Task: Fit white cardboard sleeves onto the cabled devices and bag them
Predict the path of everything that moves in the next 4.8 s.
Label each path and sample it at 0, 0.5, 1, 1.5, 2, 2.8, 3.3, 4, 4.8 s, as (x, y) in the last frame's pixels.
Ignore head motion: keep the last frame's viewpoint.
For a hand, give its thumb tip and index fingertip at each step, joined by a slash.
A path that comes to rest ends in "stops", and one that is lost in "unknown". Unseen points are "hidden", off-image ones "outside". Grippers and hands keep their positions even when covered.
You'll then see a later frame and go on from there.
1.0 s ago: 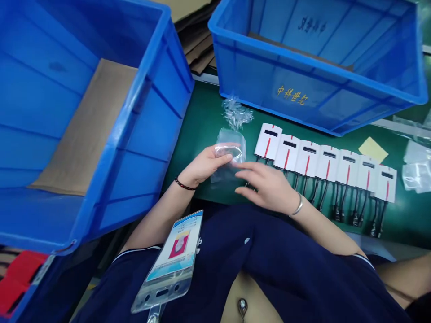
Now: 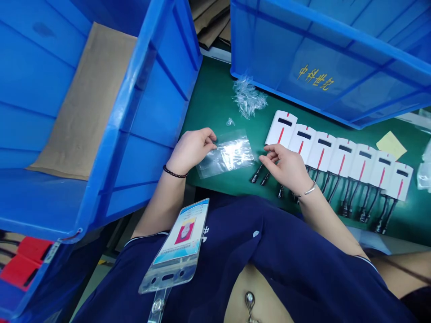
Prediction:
clear plastic bag: hidden (229, 156) (234, 146) (229, 140) (232, 135) (232, 144) (233, 141) (230, 146) (212, 134)
small stack of clear plastic bags: (226, 155) (240, 156) stops
left hand: (214, 146)/(216, 145) (219, 151)/(219, 154) (244, 162)/(242, 144) (234, 135)/(227, 142) (227, 131)/(227, 136) (244, 144)/(235, 145) (249, 143)/(240, 141) (236, 139)/(235, 141) (218, 126)/(217, 130)
right hand: (262, 159)/(262, 152) (251, 153)/(249, 146) (257, 141)/(262, 149) (264, 137)/(265, 153) (267, 139)/(267, 147) (272, 135)/(261, 146) (258, 139)/(258, 141) (251, 144)/(254, 145) (274, 161)/(286, 147)

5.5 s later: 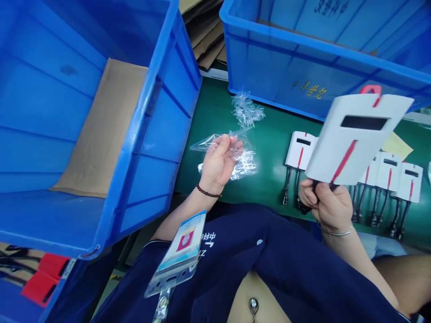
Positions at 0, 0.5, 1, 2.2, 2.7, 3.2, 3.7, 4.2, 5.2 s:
white device with red stripe and black cables: (356, 141) (288, 165) (284, 164) (276, 166) (278, 161) (275, 164) (280, 167) (278, 169) (279, 165)
clear plastic bag: (219, 142) (225, 140) (224, 139) (222, 106) (231, 103) (242, 94) (243, 92) (251, 90) (273, 90)
left hand: (227, 133)/(226, 139) (234, 125)/(231, 140) (237, 128)/(231, 137) (254, 139)/(245, 125) (261, 137)/(252, 126) (266, 131)/(253, 122) (270, 141)/(260, 125) (269, 144)/(257, 128) (291, 158)/(276, 142)
right hand: (315, 183)/(300, 183) (288, 190)/(279, 196) (285, 190)/(279, 196) (280, 195)/(272, 210) (277, 191)/(271, 204) (276, 193)/(267, 200) (281, 194)/(268, 201) (279, 194)/(270, 202) (279, 192)/(268, 197)

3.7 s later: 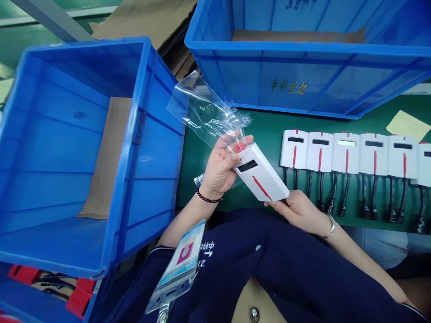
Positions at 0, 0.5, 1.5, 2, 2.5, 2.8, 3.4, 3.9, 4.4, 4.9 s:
white device with red stripe and black cables: (261, 174) (261, 175) (262, 171) (275, 163) (261, 168) (265, 155) (258, 152) (242, 146) (217, 140) (200, 136)
clear plastic bag: (204, 110) (213, 107) (234, 102) (242, 79) (223, 110) (258, 131) (257, 148) (243, 149) (216, 143) (199, 139)
left hand: (241, 152)/(237, 134) (242, 154)/(235, 137) (266, 165)/(255, 149) (251, 150)/(264, 145) (243, 155)/(277, 139) (280, 195)/(295, 171) (269, 173)/(270, 163) (244, 165)/(239, 150) unknown
right hand: (269, 200)/(263, 206) (269, 200)/(265, 207) (270, 197)/(262, 202) (275, 191)/(268, 201) (269, 197)/(265, 208) (271, 190)/(277, 205) (256, 181)/(266, 185) (244, 176)/(251, 182) (279, 172)/(289, 177) (259, 175)/(267, 176)

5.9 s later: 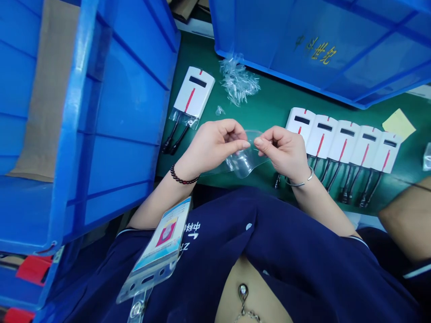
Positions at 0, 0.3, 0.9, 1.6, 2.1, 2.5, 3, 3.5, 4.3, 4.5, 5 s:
white device with red stripe and black cables: (299, 125) (299, 125) (299, 125) (299, 125) (299, 125) (299, 125) (299, 125) (299, 125) (298, 124) (337, 111) (315, 149)
clear plastic bag: (244, 155) (250, 162) (265, 166) (257, 161) (256, 164) (251, 163) (257, 166) (241, 159) (243, 155) (239, 155) (237, 160)
left hand: (250, 145)/(243, 144) (252, 146)/(248, 150) (266, 148)/(258, 158) (264, 156)/(258, 160) (264, 149)/(259, 158) (258, 153)/(255, 153) (264, 169)/(254, 166) (245, 153)/(242, 154) (246, 152)/(240, 151) (244, 155)/(237, 152) (247, 163)/(239, 157)
right hand: (251, 140)/(257, 148) (261, 142)/(263, 147) (272, 141)/(276, 155) (275, 149)/(276, 133) (285, 141)/(275, 117) (280, 151)/(274, 131) (268, 143)/(270, 145) (284, 154)/(292, 156) (294, 153)/(282, 153) (304, 163)/(294, 157) (309, 183)/(311, 190)

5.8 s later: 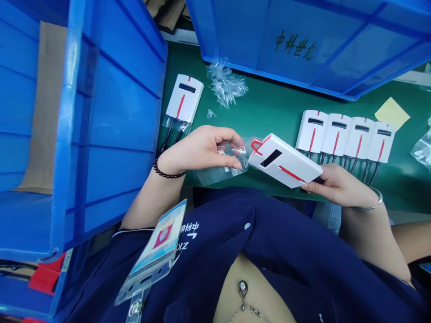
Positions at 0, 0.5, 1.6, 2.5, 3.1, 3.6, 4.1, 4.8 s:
white device with red stripe and black cables: (284, 162) (285, 165) (284, 173) (279, 180) (279, 180) (275, 179) (283, 176) (325, 132)
clear plastic bag: (226, 161) (230, 156) (229, 166) (236, 171) (243, 162) (246, 160) (255, 110) outside
left hand: (244, 163)/(243, 154) (253, 140)/(251, 148) (258, 164)/(256, 158) (255, 159)/(254, 160) (258, 176)/(264, 152) (251, 169)/(268, 157) (251, 163)/(269, 149) unknown
right hand: (299, 185)/(298, 187) (300, 186)/(298, 188) (301, 189)/(300, 192) (299, 191)/(298, 194) (300, 193)/(300, 195) (294, 189)/(297, 194) (296, 187)/(301, 193) (302, 174)/(301, 181)

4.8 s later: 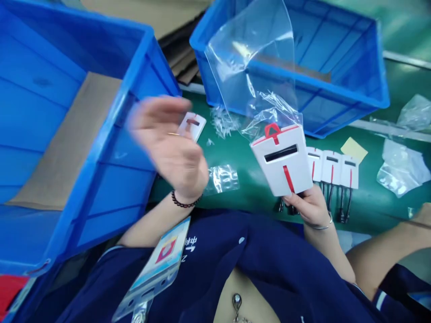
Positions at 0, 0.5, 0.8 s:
white device with red stripe and black cables: (284, 161) (257, 157) (250, 159)
clear plastic bag: (256, 72) (247, 89) (227, 84)
right hand: (282, 193)/(282, 200) (256, 188)/(258, 198) (250, 191)/(253, 200)

